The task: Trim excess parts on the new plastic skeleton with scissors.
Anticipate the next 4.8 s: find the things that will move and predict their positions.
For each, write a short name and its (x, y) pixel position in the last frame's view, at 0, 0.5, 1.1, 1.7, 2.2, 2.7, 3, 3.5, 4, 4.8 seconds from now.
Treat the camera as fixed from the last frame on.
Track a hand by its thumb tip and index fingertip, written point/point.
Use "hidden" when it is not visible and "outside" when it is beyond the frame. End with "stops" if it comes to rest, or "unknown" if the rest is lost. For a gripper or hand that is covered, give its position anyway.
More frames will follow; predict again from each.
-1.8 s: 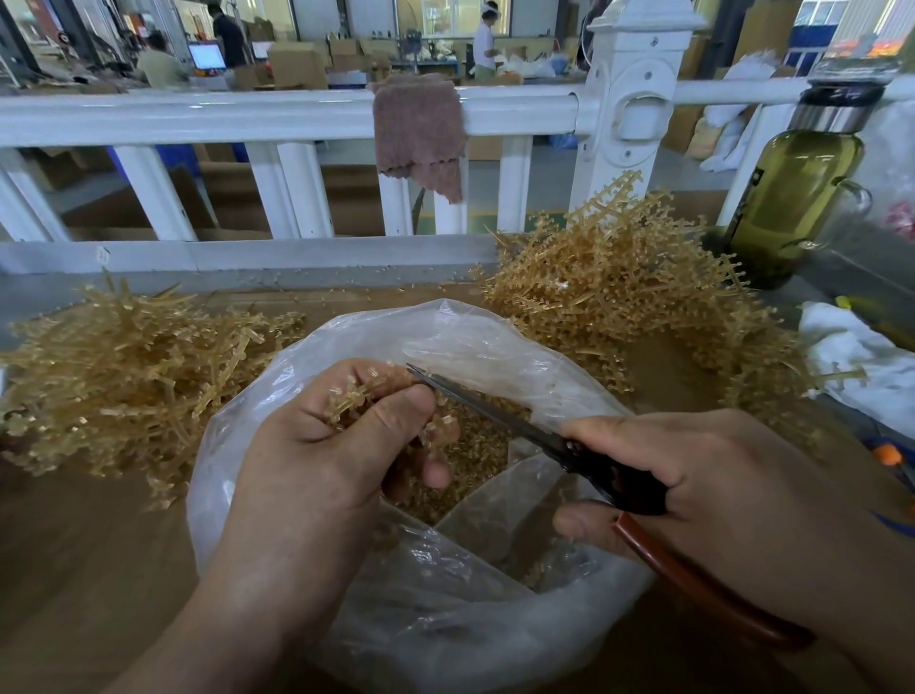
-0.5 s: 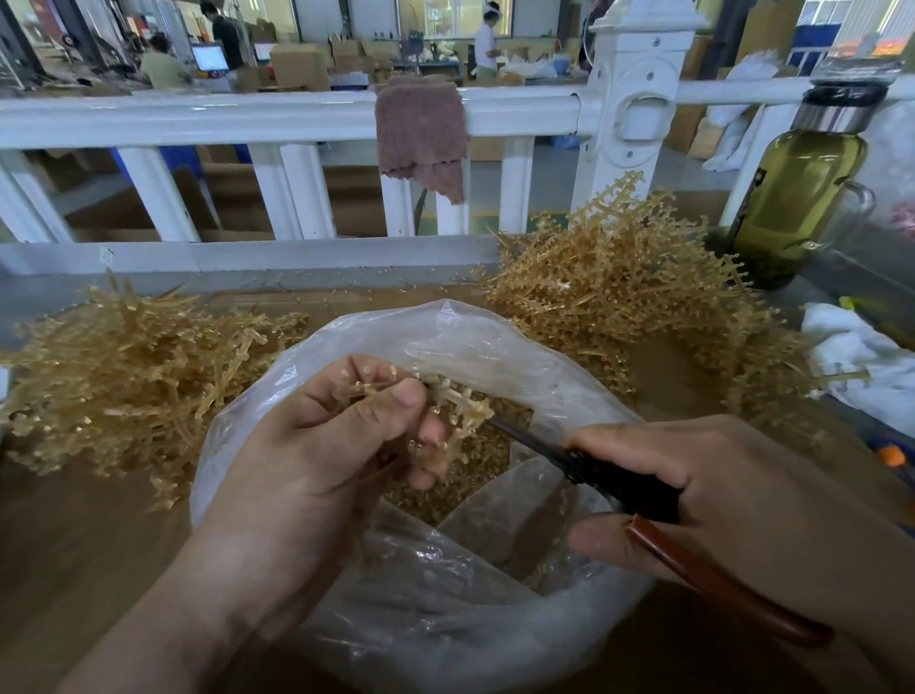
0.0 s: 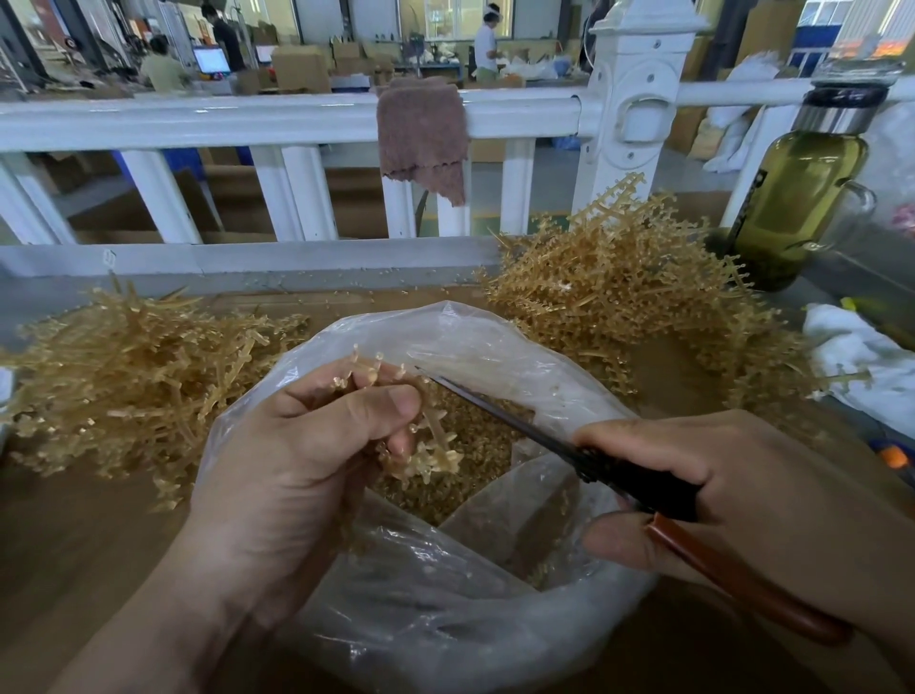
amber branched plastic skeleton: (415, 421) (417, 416) (416, 415) (417, 409) (435, 421) (440, 421) (432, 416) (440, 421) (440, 422) (457, 450)
left hand: (421, 414)/(406, 416) (427, 405)/(412, 397) (425, 401)/(417, 391) (428, 393)/(403, 390) (427, 404)/(422, 414) (429, 394)/(429, 406) (407, 383)/(414, 424) (417, 384)/(421, 431) (418, 387)/(423, 427) (462, 426)/(439, 409)

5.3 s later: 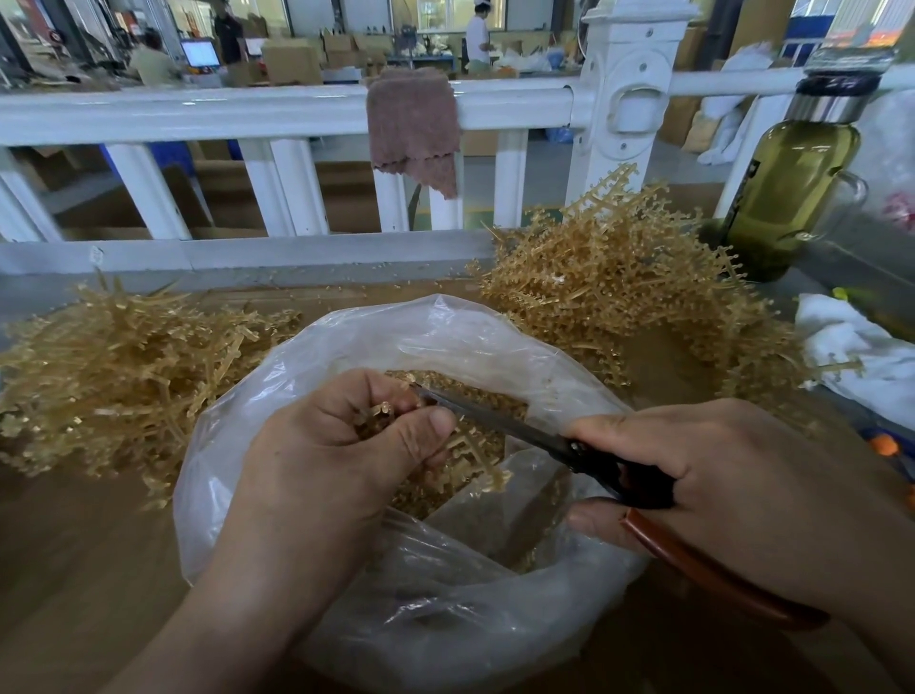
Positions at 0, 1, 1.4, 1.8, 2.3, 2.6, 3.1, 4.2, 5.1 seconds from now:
scissors with red-brown handles: (576, 455) (575, 456) (572, 447) (573, 446) (557, 452) (551, 452) (550, 452) (550, 455) (580, 412)
amber branched plastic skeleton: (455, 448) (453, 443) (432, 438) (414, 430) (419, 422) (419, 424) (420, 420) (439, 435) (505, 453)
left hand: (449, 413)/(434, 407) (443, 397)/(434, 413) (397, 392)/(414, 380) (403, 380)/(406, 331) (407, 394)/(395, 388) (397, 369)/(390, 391) (378, 368)/(394, 384) (397, 379)/(410, 399) (487, 431)/(480, 403)
right hand: (571, 523)/(552, 470) (568, 513)/(582, 494) (554, 501)/(568, 473) (552, 502)/(576, 480) (554, 523)/(551, 456) (547, 521)/(550, 461) (540, 521)/(541, 455) (528, 511)/(559, 489) (524, 473)/(522, 391)

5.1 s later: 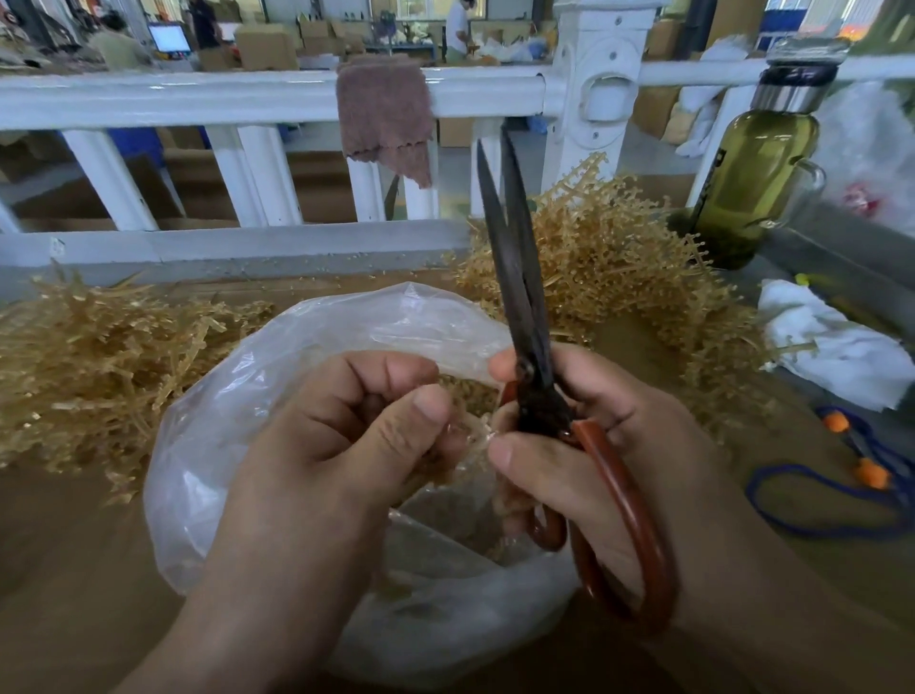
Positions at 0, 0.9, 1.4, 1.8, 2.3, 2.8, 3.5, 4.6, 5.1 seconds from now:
scissors with red-brown handles: (538, 393) (594, 345) (577, 364) (506, 424) (499, 419) (493, 441) (493, 442) (509, 435) (505, 433)
amber branched plastic skeleton: (465, 435) (464, 408) (398, 354) (327, 326) (288, 308) (262, 303) (265, 302) (297, 310) (303, 314)
left hand: (445, 414)/(441, 387) (486, 453)/(472, 459) (432, 400)/(416, 393) (366, 361)/(361, 360) (324, 347)/(308, 347) (285, 331)/(262, 329) (287, 332)/(280, 326) (318, 340)/(313, 349) (326, 344)/(340, 350)
right hand: (484, 455)/(481, 373) (530, 402)/(544, 318) (526, 410)/(525, 324) (458, 515)/(444, 401) (482, 502)/(462, 409) (481, 525)/(461, 422) (476, 525)/(460, 448) (499, 493)/(486, 445) (491, 495)/(497, 451)

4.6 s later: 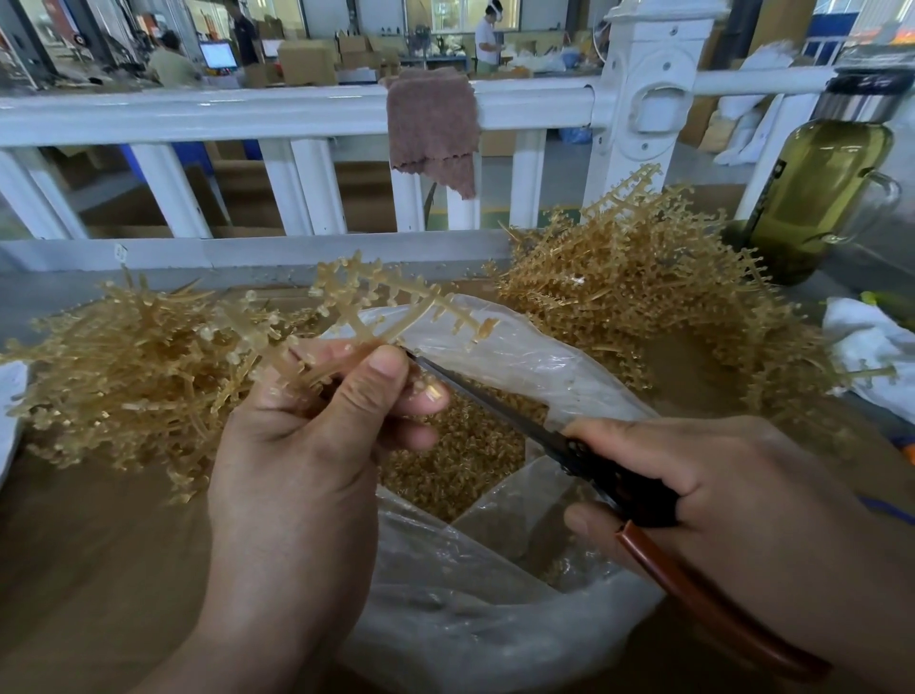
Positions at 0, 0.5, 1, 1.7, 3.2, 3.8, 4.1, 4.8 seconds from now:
scissors with red-brown handles: (576, 456) (574, 455) (580, 454) (579, 458) (616, 421) (588, 453) (584, 453) (551, 471)
amber branched plastic skeleton: (372, 323) (375, 327) (391, 328) (387, 327) (372, 330) (387, 339) (378, 335) (372, 339)
left hand: (392, 354)/(384, 362) (394, 358)/(410, 365) (406, 365)/(405, 362) (413, 358)/(419, 370) (381, 350)/(389, 351) (398, 368)/(409, 377) (394, 358)/(406, 373) (378, 364)/(387, 370)
right hand: (571, 519)/(548, 466) (566, 521)/(561, 472) (566, 515)/(556, 463) (568, 511)/(571, 492) (578, 490)/(567, 428) (583, 508)/(574, 463) (569, 518)/(562, 453) (533, 542)/(519, 457)

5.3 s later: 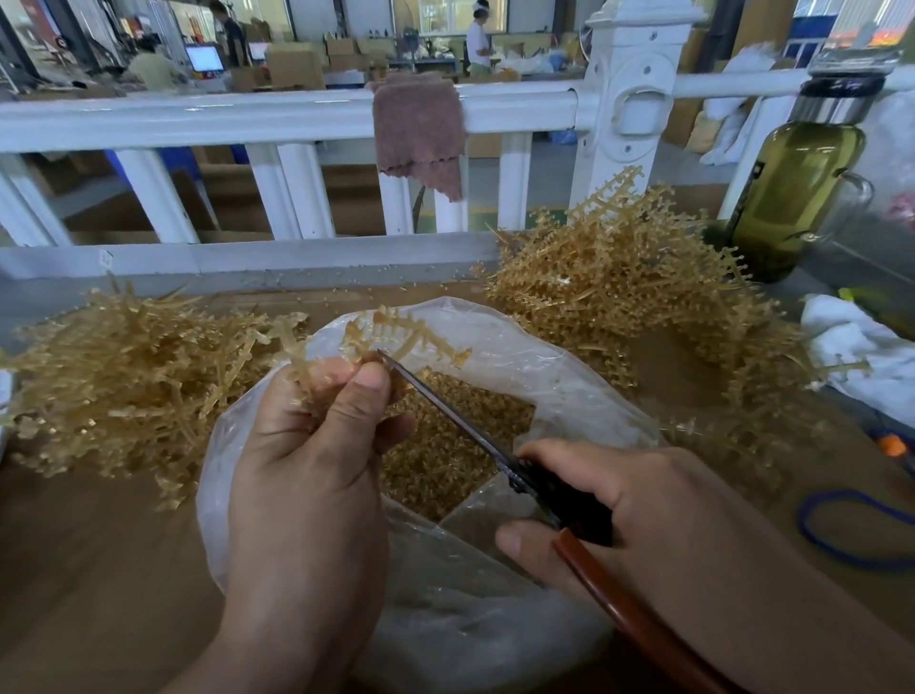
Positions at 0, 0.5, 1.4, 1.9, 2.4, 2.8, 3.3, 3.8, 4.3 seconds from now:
scissors with red-brown handles: (525, 477) (529, 477) (538, 471) (543, 467) (565, 469) (561, 464) (593, 420) (555, 485) (563, 464)
amber branched plastic skeleton: (362, 348) (373, 347) (382, 361) (387, 367) (371, 351) (418, 363) (395, 355) (373, 361) (400, 363)
left hand: (368, 373)/(369, 384) (389, 363)/(393, 383) (361, 362)/(391, 379) (381, 377)/(400, 381) (371, 359)/(403, 374) (423, 391)/(434, 395) (404, 363)/(431, 362) (356, 358)/(378, 372) (433, 400)/(441, 380)
right hand: (495, 540)/(499, 447) (510, 532)/(518, 490) (516, 530)/(526, 494) (514, 521)/(522, 476) (551, 514)/(512, 467) (539, 502)/(515, 483) (566, 446)/(546, 443) (522, 542)/(514, 484) (525, 494)/(506, 471)

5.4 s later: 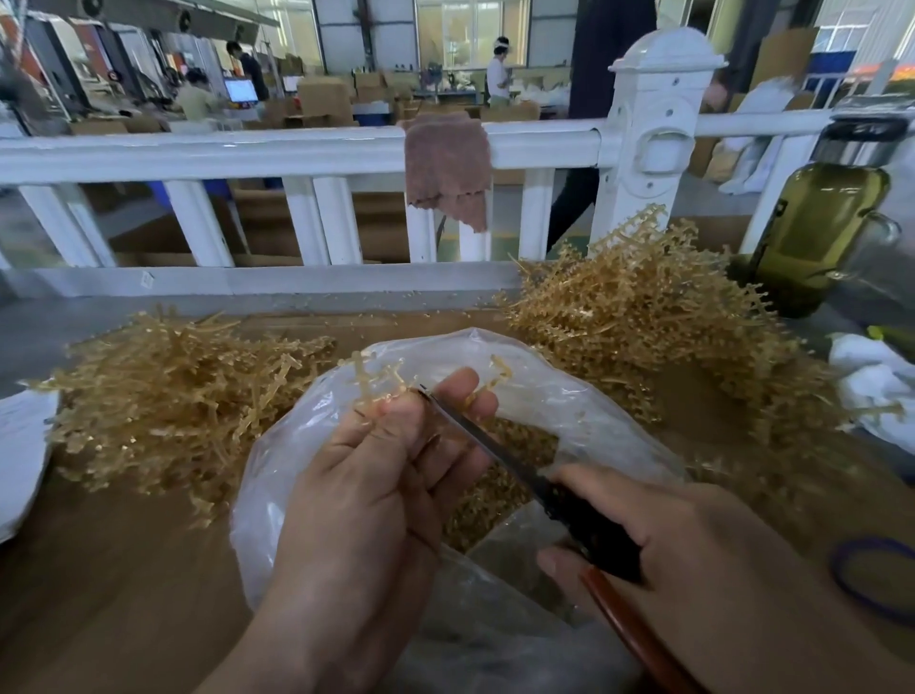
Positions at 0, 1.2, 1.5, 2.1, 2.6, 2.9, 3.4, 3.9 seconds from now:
amber branched plastic skeleton: (415, 386) (423, 394) (422, 396) (422, 395) (428, 394) (436, 394) stops
left hand: (409, 395)/(441, 384) (412, 402)/(443, 392) (412, 404)/(451, 390) (410, 404)/(444, 392) (416, 404)/(450, 391) (423, 407)/(454, 393) (423, 411)/(458, 393) (426, 410)/(457, 400)
right hand: (533, 564)/(527, 461) (564, 566)/(560, 544) (556, 568)/(567, 552) (531, 572)/(558, 551) (535, 570)/(538, 516) (544, 568)/(540, 506) (548, 561)/(564, 541) (537, 569)/(537, 509)

